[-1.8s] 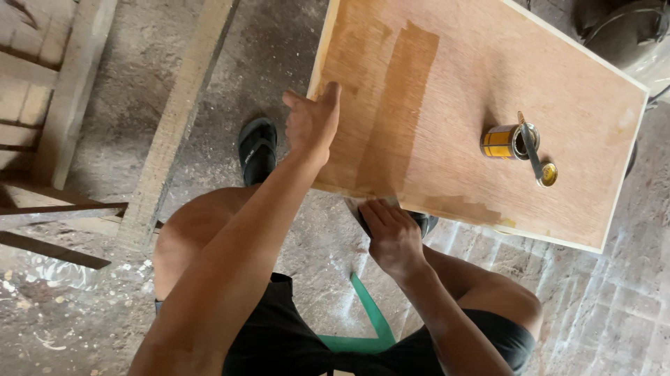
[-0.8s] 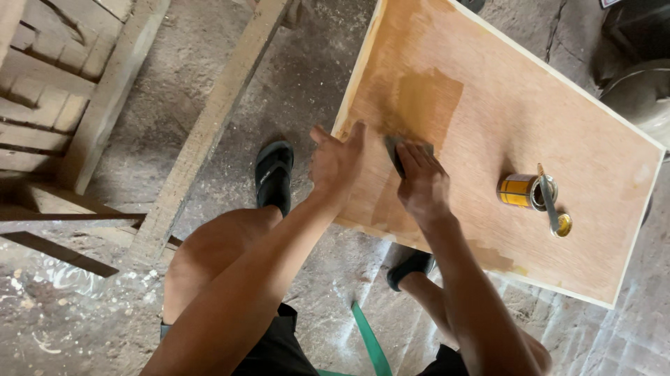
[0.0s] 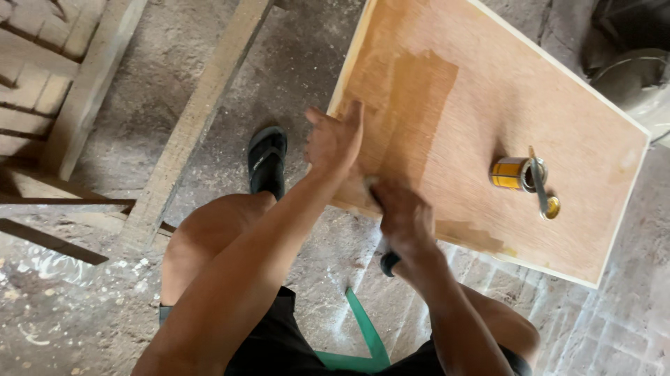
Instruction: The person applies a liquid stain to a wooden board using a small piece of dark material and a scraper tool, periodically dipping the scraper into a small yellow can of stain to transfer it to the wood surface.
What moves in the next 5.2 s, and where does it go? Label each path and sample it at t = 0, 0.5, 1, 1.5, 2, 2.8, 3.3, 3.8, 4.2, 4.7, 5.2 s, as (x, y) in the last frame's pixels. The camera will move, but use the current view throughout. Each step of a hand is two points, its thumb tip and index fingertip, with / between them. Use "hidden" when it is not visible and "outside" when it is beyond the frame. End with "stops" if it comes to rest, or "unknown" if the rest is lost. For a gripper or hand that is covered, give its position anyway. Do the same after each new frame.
dark flat metal scraper: (375, 188) (475, 78) (468, 97) (433, 149) (431, 260) (524, 303) (562, 306) (603, 330) (548, 344) (505, 282) (493, 258)
left hand: (359, 103)/(317, 116) (359, 108)/(311, 110) (364, 113)/(316, 113) (357, 110)/(314, 115) (363, 97)/(308, 86) (411, 316)/(388, 321) (396, 254)/(393, 250) (363, 199)/(368, 190) (350, 200)/(352, 192) (458, 221)/(451, 176) (444, 215)/(434, 152)
right hand: (389, 193)/(370, 183) (482, 88)/(476, 76) (473, 109)/(460, 96) (445, 160)/(432, 144) (446, 275)/(437, 253) (527, 306)/(533, 295) (567, 314)/(564, 306) (613, 343)/(618, 328) (552, 352)/(555, 344) (503, 287)/(500, 276) (500, 272)/(491, 258)

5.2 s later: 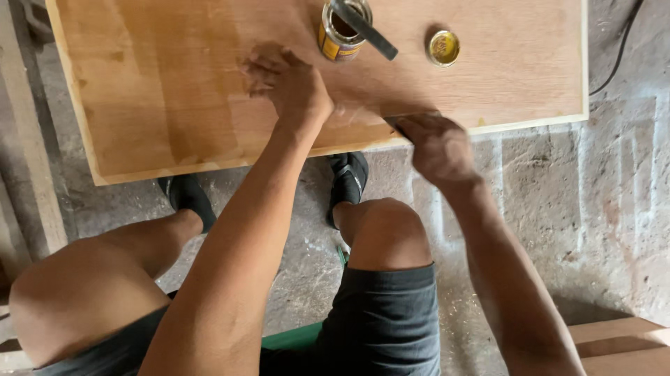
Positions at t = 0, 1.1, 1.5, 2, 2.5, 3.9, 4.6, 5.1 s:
dark flat metal scraper: (406, 123) (444, 143) (421, 130) (447, 135) (454, 130) (459, 121) (481, 144) (478, 143)
left hand: (341, 110)/(279, 52) (343, 109)/(282, 50) (343, 107)/(280, 48) (342, 108)/(283, 48) (341, 107)/(278, 46) (340, 109)/(275, 49) (349, 109)/(273, 58) (370, 114)/(298, 63)
right hand: (424, 134)/(404, 126) (452, 139)/(430, 132) (419, 135)/(414, 134) (452, 140)/(433, 134) (459, 128)/(437, 129) (473, 120)/(452, 121) (473, 148)/(478, 134) (486, 139)/(468, 131)

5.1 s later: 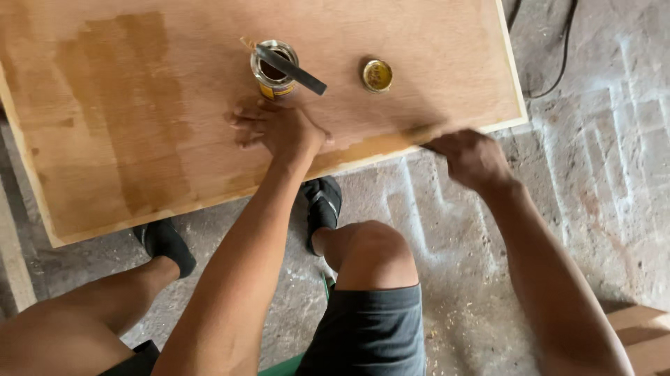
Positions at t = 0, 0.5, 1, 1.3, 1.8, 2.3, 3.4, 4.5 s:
dark flat metal scraper: (435, 145) (452, 132) (435, 116) (458, 147) (354, 206) (244, 164) (234, 103) (264, 78)
small yellow can: (274, 70) (274, 70) (274, 70) (274, 70) (274, 70) (274, 70) (337, 72) (280, 75)
narrow knife with dark handle: (287, 68) (287, 68) (287, 68) (287, 68) (287, 68) (287, 68) (342, 56) (357, 77)
left hand: (330, 131)/(251, 94) (334, 130)/(255, 93) (333, 130)/(255, 93) (336, 133)/(258, 96) (266, 184)/(257, 182) (234, 161)/(223, 166) (222, 110)/(222, 126) (256, 89)/(262, 95)
right hand: (442, 140)/(424, 136) (459, 134)/(439, 132) (448, 104)/(457, 105) (470, 143)/(447, 142) (378, 230)/(363, 209) (290, 183)/(284, 146) (343, 93)/(372, 47) (378, 79)/(387, 77)

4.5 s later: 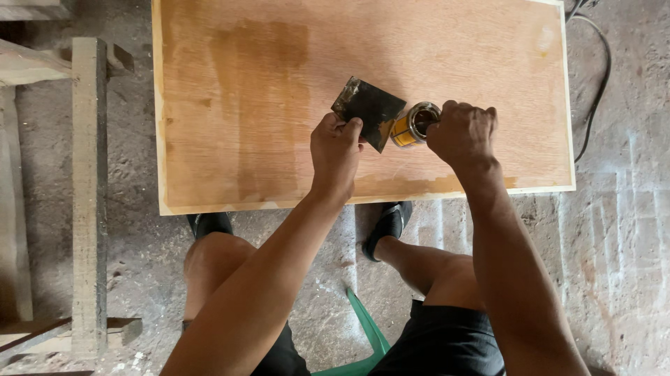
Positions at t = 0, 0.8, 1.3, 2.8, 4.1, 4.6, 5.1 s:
dark flat metal scraper: (368, 112) (371, 112) (373, 105) (497, 180) (520, 194) (489, 200) (489, 194)
narrow knife with dark handle: (427, 123) (451, 138) (408, 127) (426, 99) stops
left hand: (359, 119)/(360, 125) (362, 121)/(362, 124) (357, 117)/(361, 115) (358, 343)/(329, 361) (380, 139)/(334, 100) (388, 158)/(338, 105) (389, 159)/(340, 108)
right hand: (442, 128)/(448, 128) (466, 144)/(467, 142) (419, 147)/(414, 132) (521, 181)/(520, 173) (526, 203)/(522, 194) (496, 202)/(485, 192) (501, 195)/(480, 190)

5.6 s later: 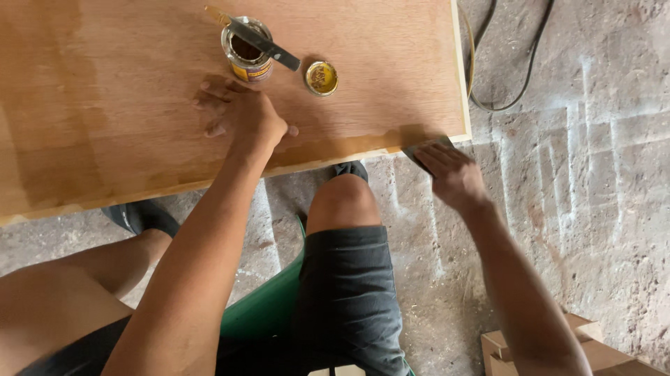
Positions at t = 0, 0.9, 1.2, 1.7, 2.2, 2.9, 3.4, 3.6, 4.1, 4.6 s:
dark flat metal scraper: (427, 153) (446, 151) (433, 125) (459, 141) (461, 118) (478, 148) (463, 131) (478, 139) (455, 139) (495, 123)
left hand: (295, 132)/(220, 77) (295, 130)/(218, 76) (296, 129)/(217, 75) (295, 130)/(213, 77) (294, 133)/(217, 80) (292, 133)/(214, 78) (289, 132)/(210, 80) (291, 131)/(211, 78) (293, 132)/(214, 79) (282, 121)/(237, 86)
right hand: (433, 150)/(415, 149) (453, 151)/(436, 152) (445, 119)/(427, 119) (460, 140)/(448, 140) (470, 120)/(456, 117) (484, 153)/(467, 145) (476, 128)/(458, 127) (486, 138)/(468, 136) (469, 131)/(448, 132) (501, 131)/(499, 125)

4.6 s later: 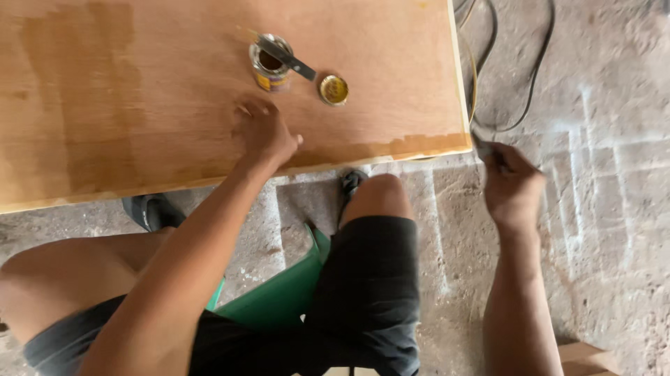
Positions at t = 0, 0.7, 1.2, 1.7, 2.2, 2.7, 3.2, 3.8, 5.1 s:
dark flat metal scraper: (483, 147) (258, 161) (223, 156) (232, 142) (241, 129) (247, 103) (256, 110) (265, 134) (286, 107)
left hand: (300, 136)/(264, 104) (92, 73)/(91, 69) (98, 83)/(108, 84) (119, 77)/(124, 78) (119, 78)/(127, 79) (141, 84)/(149, 90) (151, 85)/(156, 90) (170, 91)/(173, 94) (161, 82)/(173, 87)
right hand: (488, 154)/(486, 149) (275, 182)/(264, 164) (229, 172)/(209, 156) (233, 144)/(218, 138) (251, 143)/(240, 136) (262, 110)/(254, 107) (276, 144)/(264, 139) (275, 137)/(256, 130) (296, 116)/(290, 112)

